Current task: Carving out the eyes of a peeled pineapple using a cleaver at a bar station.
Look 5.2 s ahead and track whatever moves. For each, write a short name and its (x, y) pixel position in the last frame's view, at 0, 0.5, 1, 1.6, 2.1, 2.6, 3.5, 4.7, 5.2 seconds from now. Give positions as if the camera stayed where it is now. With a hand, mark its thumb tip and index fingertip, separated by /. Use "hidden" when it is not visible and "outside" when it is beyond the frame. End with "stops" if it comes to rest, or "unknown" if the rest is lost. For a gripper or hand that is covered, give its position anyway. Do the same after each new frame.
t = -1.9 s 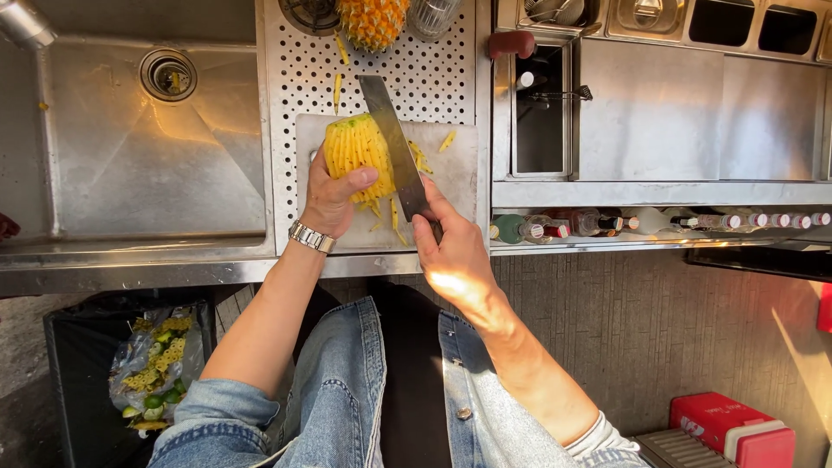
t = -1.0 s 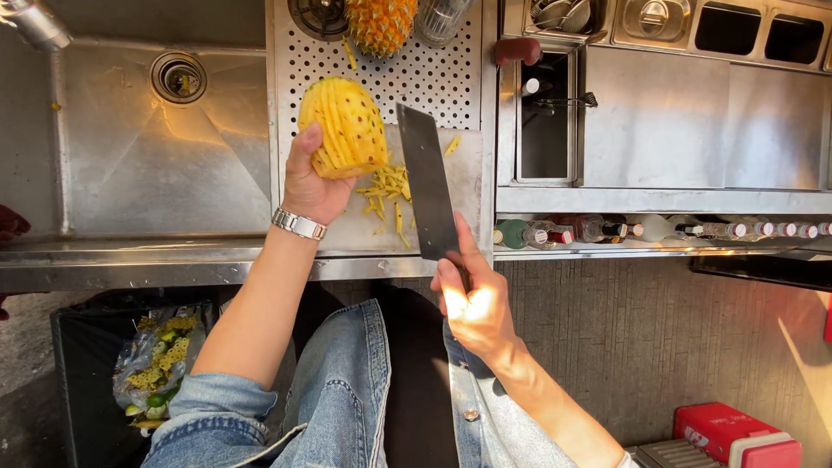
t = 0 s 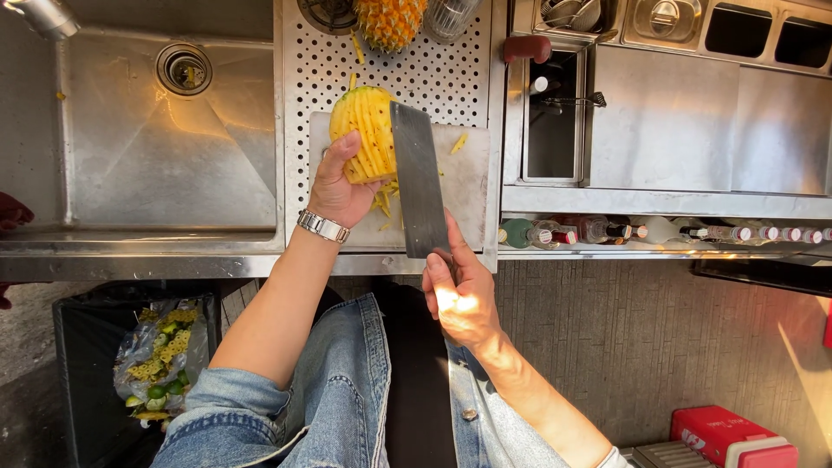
peeled yellow pineapple: (364, 134) (381, 153) (381, 155) (375, 160) (376, 156) (395, 177) (381, 170) (380, 171) (360, 139)
steel cleaver with wooden handle: (421, 192) (428, 163) (440, 159) (429, 167) (429, 183) (439, 144) (435, 175) (430, 152) (415, 180)
left hand: (350, 138)/(370, 121) (375, 158)/(394, 141) (374, 158)/(386, 138) (374, 177)/(384, 136) (378, 170)/(381, 129) (404, 194)/(401, 145) (386, 193)/(382, 128) (376, 177)/(376, 146) (356, 145)/(365, 124)
right hand: (429, 262)/(443, 213) (429, 232)/(449, 186) (445, 227)/(457, 183) (437, 237)/(451, 193) (437, 249)/(451, 204) (440, 208)/(449, 167) (448, 234)/(455, 195) (440, 221)/(452, 181) (429, 251)/(441, 209)

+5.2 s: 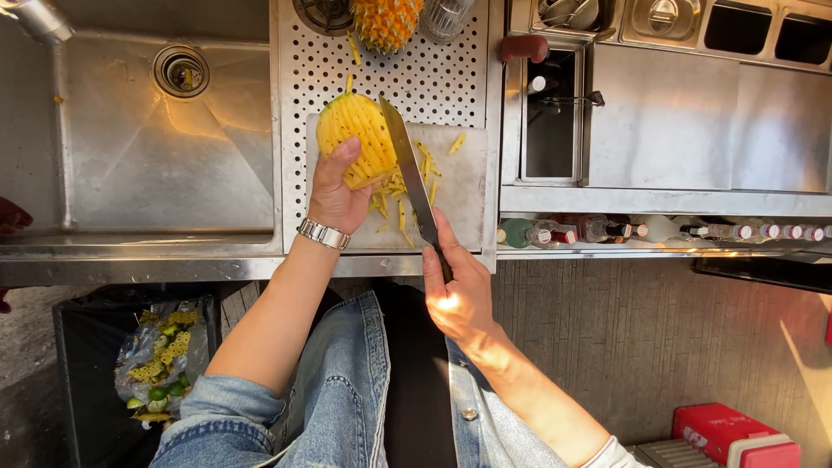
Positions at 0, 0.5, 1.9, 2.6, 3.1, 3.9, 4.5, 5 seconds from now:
peeled yellow pineapple: (356, 139) (355, 139) (371, 150) (357, 127) (364, 136) (385, 159) (385, 164) (374, 164)
steel cleaver with wooden handle: (412, 179) (410, 182) (415, 166) (429, 188) (418, 189) (428, 139) (425, 157) (445, 153)
left hand: (352, 145)/(361, 123) (354, 143)/(360, 122) (382, 165)/(369, 114) (325, 126)/(353, 105) (350, 133)/(377, 118) (389, 163)/(394, 141) (389, 167)/(391, 147) (368, 162)/(374, 144)
right hand: (427, 251)/(438, 209) (423, 249)/(434, 207) (433, 231)/(442, 188) (440, 263)/(460, 211) (430, 260)/(446, 213) (431, 211)/(452, 161) (434, 218)/(447, 174) (446, 217)/(461, 173)

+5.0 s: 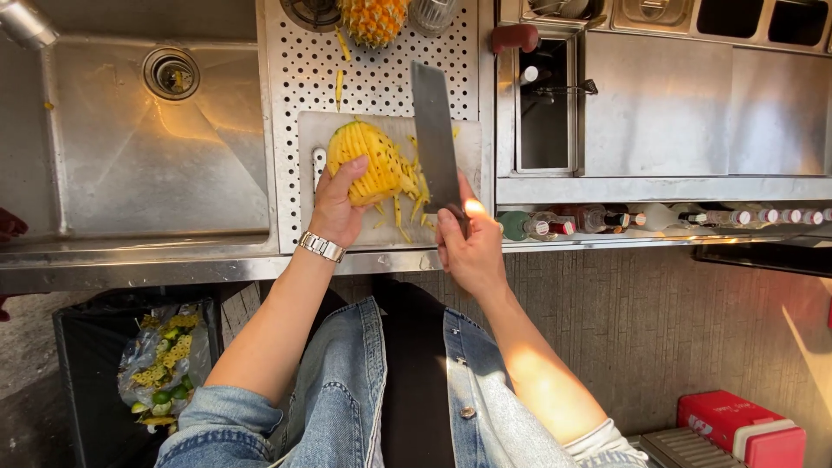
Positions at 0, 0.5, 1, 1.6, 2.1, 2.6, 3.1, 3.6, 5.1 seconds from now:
peeled yellow pineapple: (365, 162) (354, 154) (352, 152) (375, 178) (374, 175) (357, 165) (367, 171) (375, 183) (368, 178)
steel cleaver with wooden handle: (437, 149) (410, 164) (409, 188) (411, 133) (428, 143) (412, 172) (417, 164) (414, 133) (423, 180)
left hand: (359, 161)/(366, 142) (359, 160)/(350, 130) (359, 157)/(350, 131) (386, 185)/(376, 155) (382, 183)/(373, 149) (366, 186)/(350, 130) (386, 194)/(365, 133) (393, 204)/(374, 146) (381, 207)/(369, 135)
right hand: (440, 214)/(454, 169) (425, 228)/(432, 182) (424, 248)/(430, 205) (421, 193)/(433, 151) (438, 205)/(447, 162) (430, 236)/(436, 191) (428, 224)/(435, 182) (428, 185)/(433, 147) (440, 230)/(438, 199)

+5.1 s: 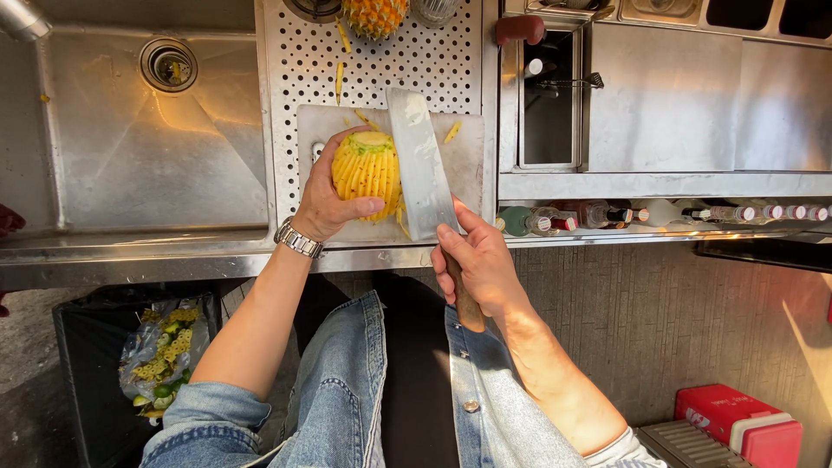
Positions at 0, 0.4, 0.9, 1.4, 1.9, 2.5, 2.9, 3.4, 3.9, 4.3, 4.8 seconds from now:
peeled yellow pineapple: (367, 174) (380, 189) (374, 179) (376, 178) (347, 183) (361, 165) (365, 168) (371, 170) (376, 176) (382, 176) (389, 176)
steel cleaver with wooden handle: (422, 177) (422, 141) (425, 153) (412, 162) (429, 124) (408, 221) (419, 222) (426, 219) (427, 189) (430, 176) (430, 156)
left hand: (380, 205)/(368, 131) (391, 218)/(386, 147) (387, 205)/(368, 139) (395, 210)/(369, 143) (333, 193)/(351, 161) (370, 184)/(360, 140) (381, 186)/(365, 138) (386, 188)/(371, 140) (397, 201)/(374, 140) (401, 205)/(381, 139) (409, 207)/(387, 139)
right hand: (439, 228)/(438, 196) (438, 189)/(428, 161) (438, 217)/(446, 176) (427, 223)/(438, 175) (442, 199)/(453, 162) (431, 292)/(435, 254) (437, 291)/(440, 260) (444, 288)/(450, 262) (441, 264)/(447, 235) (444, 254)/(451, 227) (445, 237)/(458, 210)

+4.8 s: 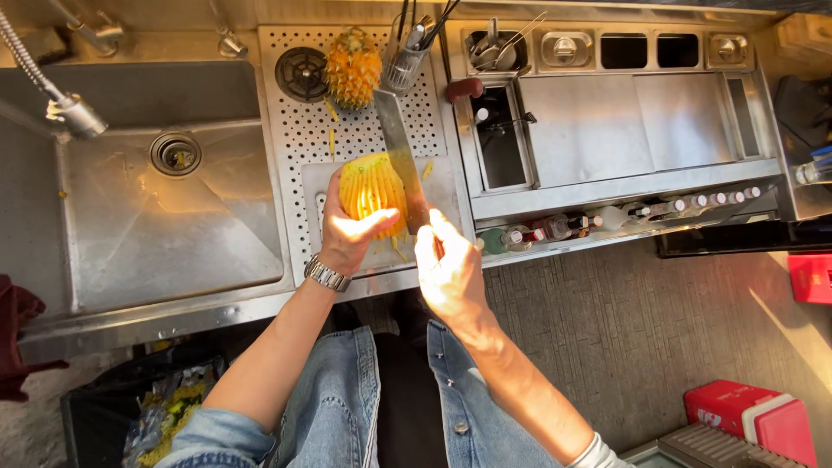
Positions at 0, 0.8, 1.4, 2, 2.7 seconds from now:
peeled yellow pineapple: (373, 194) (358, 190) (357, 162) (358, 167) (367, 180)
steel cleaver with wooden handle: (403, 169) (397, 206) (420, 212) (412, 212) (414, 189)
left hand: (393, 214)/(368, 167) (374, 204)/(352, 168) (338, 173)/(353, 144) (352, 178)/(372, 156) (363, 189)/(379, 175)
right hand: (426, 230)/(433, 210) (421, 258)/(418, 238) (438, 274)/(444, 233) (428, 271)/(439, 236) (427, 246)/(429, 209)

